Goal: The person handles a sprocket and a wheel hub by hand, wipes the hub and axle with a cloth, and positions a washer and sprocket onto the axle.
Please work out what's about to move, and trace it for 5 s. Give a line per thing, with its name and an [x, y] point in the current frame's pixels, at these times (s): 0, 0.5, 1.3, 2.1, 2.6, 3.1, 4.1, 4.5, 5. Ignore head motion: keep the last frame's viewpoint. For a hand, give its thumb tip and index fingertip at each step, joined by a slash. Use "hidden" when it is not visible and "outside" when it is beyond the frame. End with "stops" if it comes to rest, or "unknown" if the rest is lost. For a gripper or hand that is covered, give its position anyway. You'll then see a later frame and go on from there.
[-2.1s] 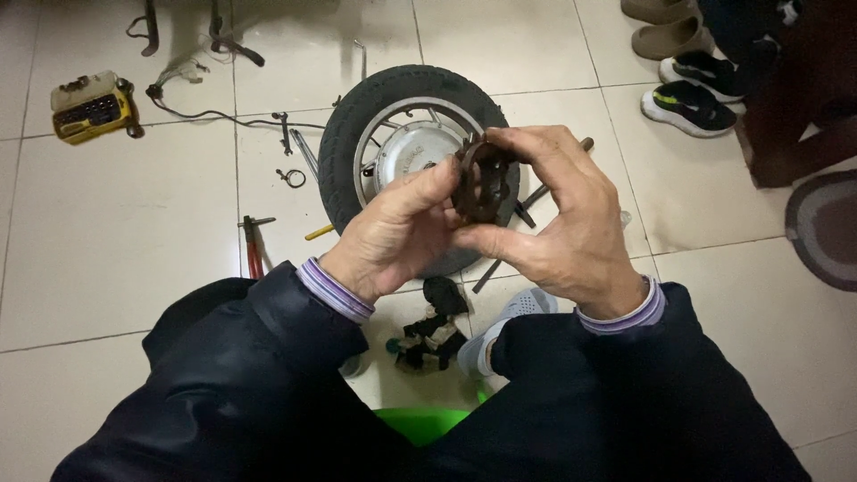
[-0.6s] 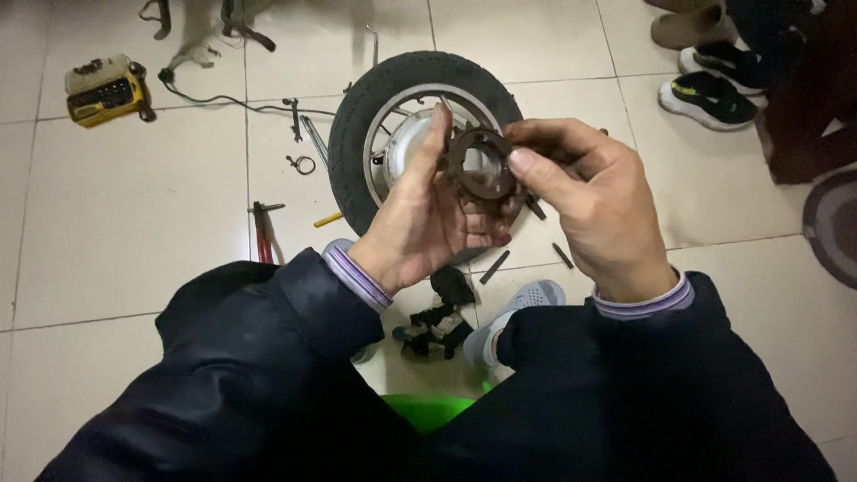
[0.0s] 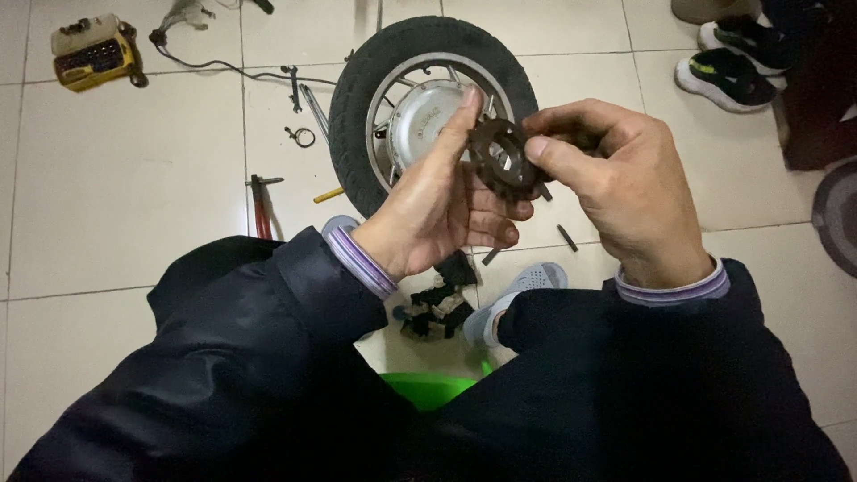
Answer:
rusty toothed freewheel sprocket: [505, 158] [520, 192] [513, 182] [497, 164] [500, 171] [512, 173] [526, 163] [525, 162] [530, 154]
left hand: [470, 92]/[530, 179] [517, 133]/[540, 193] [508, 124]/[532, 184] [473, 102]/[510, 176] [480, 104]/[519, 188] [484, 114]/[506, 170] [492, 126]/[504, 149] [494, 127]/[512, 153] [512, 163]/[528, 149]
right hand: [531, 147]/[523, 129] [516, 163]/[512, 157] [530, 170]/[519, 158] [495, 221]/[510, 141] [496, 233]/[507, 121] [498, 221]/[515, 142] [508, 208]/[527, 144] [511, 209]/[523, 138] [515, 211]/[525, 129]

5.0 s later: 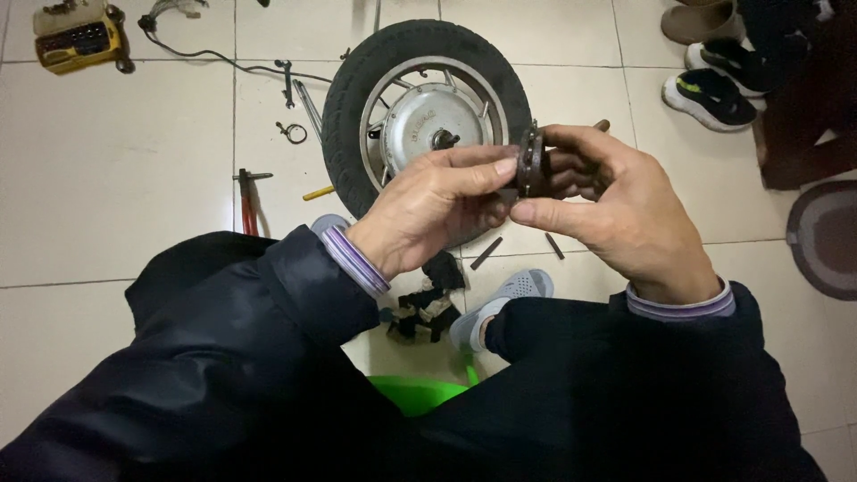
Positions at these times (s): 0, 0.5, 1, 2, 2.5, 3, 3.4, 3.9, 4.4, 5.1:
left hand: [513, 169]/[528, 157] [516, 170]/[538, 158] [510, 160]/[526, 167] [510, 165]/[531, 157] [516, 152]/[525, 143] [518, 166]/[527, 159] [508, 158]/[498, 150] [509, 161]/[503, 152] [503, 157]/[493, 146] [503, 162]/[496, 149]
right hand: [514, 218]/[526, 136] [518, 220]/[533, 117] [514, 222]/[539, 118] [516, 222]/[537, 125] [537, 200]/[551, 115] [555, 215]/[559, 105] [535, 214]/[552, 110] [546, 195]/[551, 125] [519, 215]/[556, 155] [544, 194]/[550, 133]

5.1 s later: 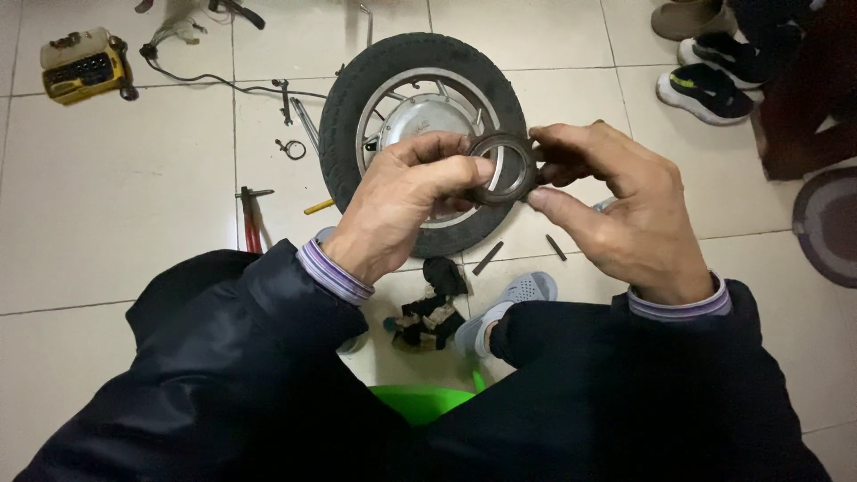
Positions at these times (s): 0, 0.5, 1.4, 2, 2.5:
right hand: [528, 196]/[530, 137] [523, 201]/[536, 148] [494, 224]/[525, 129] [505, 211]/[542, 112] [563, 161]/[613, 79]

